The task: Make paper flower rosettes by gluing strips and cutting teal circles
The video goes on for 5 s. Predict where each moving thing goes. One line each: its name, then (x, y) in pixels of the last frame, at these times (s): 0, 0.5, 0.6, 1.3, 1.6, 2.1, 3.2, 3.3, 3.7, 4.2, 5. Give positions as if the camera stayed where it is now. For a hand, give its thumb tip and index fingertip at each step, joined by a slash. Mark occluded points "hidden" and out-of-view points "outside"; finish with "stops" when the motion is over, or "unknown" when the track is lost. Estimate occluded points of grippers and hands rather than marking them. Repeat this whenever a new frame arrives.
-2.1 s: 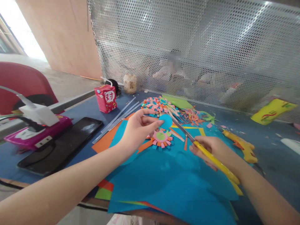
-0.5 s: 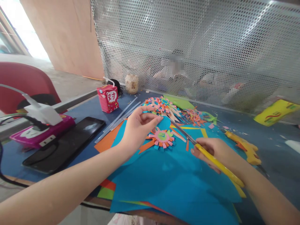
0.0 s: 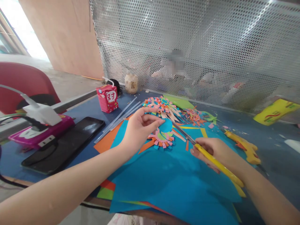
small teal paper circle: (165, 125) (165, 119) (165, 120) (166, 119) (168, 122) (166, 119) (168, 123) (168, 122) (166, 122) stops
left hand: (165, 120)/(158, 112) (167, 124)/(161, 115) (168, 124)/(161, 115) (165, 121)/(157, 113) (168, 124)/(161, 116) (165, 122)/(156, 113) (167, 124)/(160, 118) (167, 123)/(159, 118) (164, 121)/(157, 114) stops

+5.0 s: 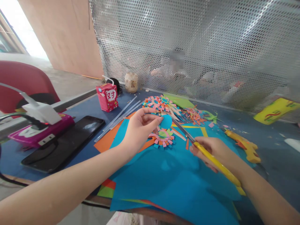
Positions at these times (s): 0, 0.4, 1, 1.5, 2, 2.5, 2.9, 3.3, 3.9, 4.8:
yellow and red handled scissors: (194, 142) (193, 142) (193, 142) (192, 143) (192, 143) (192, 143) (193, 144) (197, 132) (207, 125) (231, 115)
small teal paper circle: (166, 122) (167, 124) (168, 124) (166, 124) (167, 125) (168, 126) (165, 124) (167, 128) (188, 133) (213, 117)
left hand: (163, 118)/(157, 113) (165, 120)/(158, 114) (165, 120)/(160, 116) (165, 119)/(158, 114) (165, 119)/(159, 115) (166, 120)/(160, 116) (165, 119)/(158, 114) (167, 123)/(161, 117) (173, 144)/(175, 142) (202, 106)/(203, 100)
right hand: (186, 148)/(191, 152) (185, 149)/(192, 153) (184, 148)/(191, 153) (184, 150)/(192, 154) (184, 149)/(191, 153) (184, 150)/(191, 154) (185, 151)/(194, 155) (186, 140)/(194, 145) (191, 135)/(197, 132) (216, 117)/(220, 119)

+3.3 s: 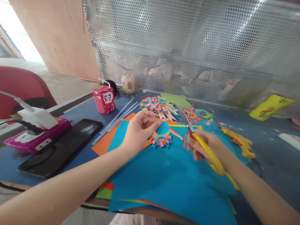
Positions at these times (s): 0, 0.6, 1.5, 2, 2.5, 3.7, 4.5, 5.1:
yellow and red handled scissors: (192, 131) (202, 123) (225, 113) (214, 119) (203, 135) (211, 134) (219, 136) (215, 133)
small teal paper circle: (163, 128) (184, 132) (208, 116) (192, 127) (179, 132) (186, 141) (183, 145) (182, 143)
left hand: (163, 123)/(157, 118) (169, 144)/(171, 141) (198, 105)/(198, 100) (197, 129)/(190, 136) (177, 131)/(175, 128) (186, 147)/(186, 138) (187, 150)/(186, 138) (188, 151)/(185, 139)
right hand: (182, 139)/(190, 144) (187, 134)/(193, 131) (211, 115)/(215, 117) (195, 129)/(200, 127) (186, 143)/(191, 138) (185, 144)/(191, 139) (186, 145)/(193, 146) (185, 146)/(192, 143)

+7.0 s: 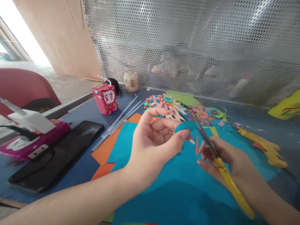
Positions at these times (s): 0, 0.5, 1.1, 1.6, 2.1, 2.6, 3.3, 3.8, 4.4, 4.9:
small teal paper circle: (186, 128) (186, 130) (185, 128) (180, 127) (179, 124) (181, 127) (180, 125) (182, 129) (182, 129) (181, 126)
left hand: (190, 131)/(169, 117) (188, 133)/(169, 122) (186, 131)/(169, 120) (187, 130)/(167, 121) (184, 126)/(166, 118) (186, 128)/(168, 119) (184, 126)/(165, 116) (188, 130)/(169, 120) (188, 131)/(170, 121) (186, 129)/(167, 119)
right hand: (194, 161)/(202, 154) (197, 164)/(201, 161) (195, 166)/(202, 164) (198, 169)/(200, 164) (198, 167)/(209, 170) (197, 167)/(204, 168) (195, 171)/(208, 168) (194, 165)/(203, 166) (196, 164)/(206, 168) (196, 164)/(207, 168)

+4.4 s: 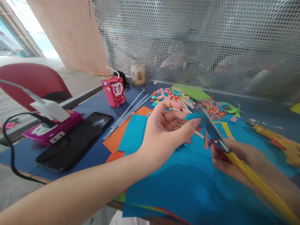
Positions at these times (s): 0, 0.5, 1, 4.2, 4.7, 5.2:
left hand: (202, 121)/(182, 111) (200, 119)/(179, 109) (199, 118)/(178, 109) (205, 120)/(181, 112) (198, 117)/(179, 110) (199, 120)/(180, 113)

